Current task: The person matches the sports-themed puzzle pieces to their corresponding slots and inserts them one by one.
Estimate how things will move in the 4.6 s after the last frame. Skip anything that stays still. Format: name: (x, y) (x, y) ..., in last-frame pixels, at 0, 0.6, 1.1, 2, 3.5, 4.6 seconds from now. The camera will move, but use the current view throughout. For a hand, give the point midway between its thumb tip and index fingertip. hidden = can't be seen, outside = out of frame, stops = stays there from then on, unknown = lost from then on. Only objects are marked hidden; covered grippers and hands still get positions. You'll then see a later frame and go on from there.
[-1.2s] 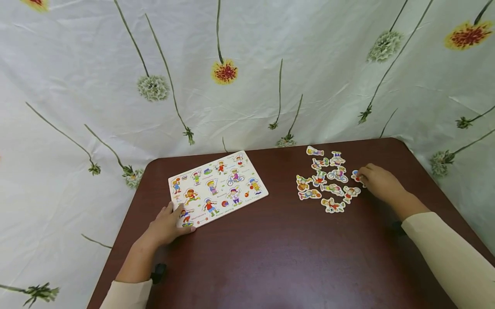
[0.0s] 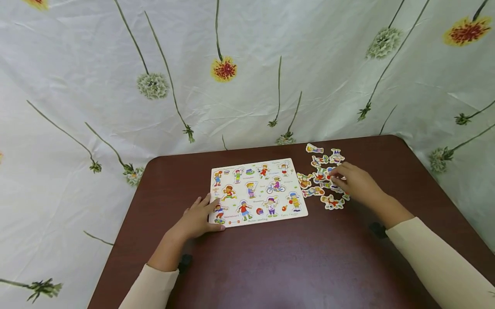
white sports puzzle board: (258, 192) (265, 192) (272, 191) (272, 191) hidden (276, 193)
table tennis player puzzle piece with blue cap: (334, 176) (312, 194) (310, 200) (310, 202) (315, 204) (314, 204)
basketball player puzzle piece in orange and blue: (313, 191) hidden hidden hidden hidden (331, 193)
right hand: (321, 178) (300, 191) (298, 198) (299, 202) (303, 202) (311, 155)

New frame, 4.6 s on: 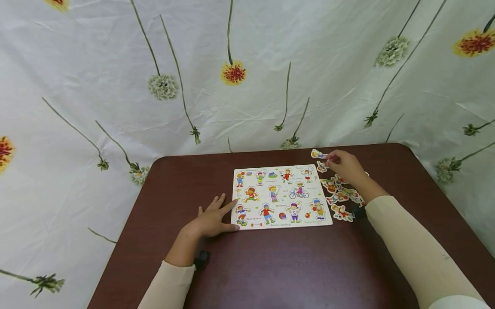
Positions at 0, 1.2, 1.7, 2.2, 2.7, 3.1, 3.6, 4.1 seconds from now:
blond golfer puzzle piece in purple: (319, 154) (318, 154) (319, 158) (321, 154) (320, 156) (314, 159) (298, 166) (284, 178)
right hand: (316, 160) (309, 155) (311, 157) (313, 156) (311, 157) (303, 161) (288, 169) (273, 181)

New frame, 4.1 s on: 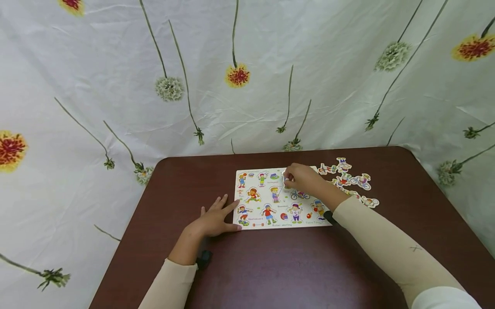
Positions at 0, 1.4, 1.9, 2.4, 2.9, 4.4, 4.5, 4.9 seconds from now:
blond golfer puzzle piece in purple: (286, 179) (275, 194) stops
right hand: (275, 182) (263, 196) (263, 195) (271, 178) (290, 168) (323, 194) (324, 196) (325, 199)

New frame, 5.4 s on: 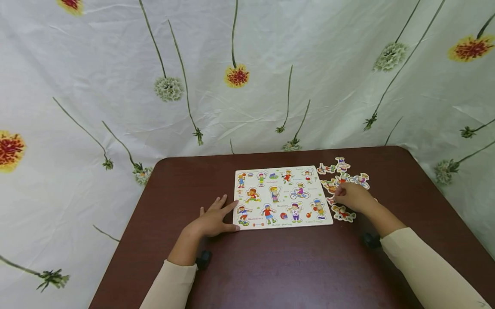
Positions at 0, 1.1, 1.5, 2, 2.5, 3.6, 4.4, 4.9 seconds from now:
basketball player puzzle piece in orange and blue: (335, 198) (324, 188) (306, 184) (288, 181) (268, 179) (241, 181) stops
right hand: (325, 198) (313, 186) (296, 181) (279, 179) (258, 179) (233, 179) stops

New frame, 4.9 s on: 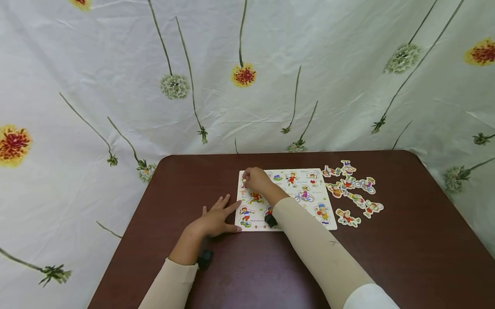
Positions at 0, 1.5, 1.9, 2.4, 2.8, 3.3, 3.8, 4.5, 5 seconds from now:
skateboarder puzzle piece: (332, 172) (332, 172) (332, 172) (332, 172) (328, 172) (328, 172) (330, 171) (314, 174) (295, 181)
right hand: (234, 181) (287, 155) (307, 155) (313, 166) (317, 171) (317, 171) (320, 170) (305, 172) (287, 179)

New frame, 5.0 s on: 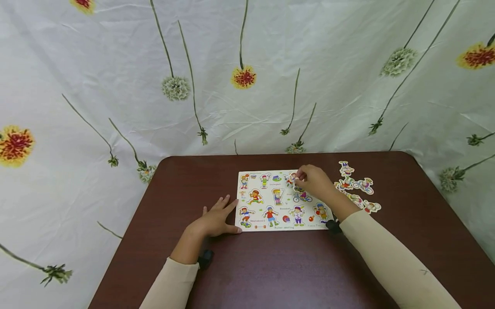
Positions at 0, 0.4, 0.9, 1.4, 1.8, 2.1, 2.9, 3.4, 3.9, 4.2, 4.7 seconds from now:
skateboarder puzzle piece: (295, 181) (281, 185) (261, 198) (247, 211) (245, 215) stops
right hand: (286, 180) (271, 185) (250, 196) (237, 206) (235, 213) (235, 214) (238, 214) (238, 207) (256, 191) (267, 188) (295, 186)

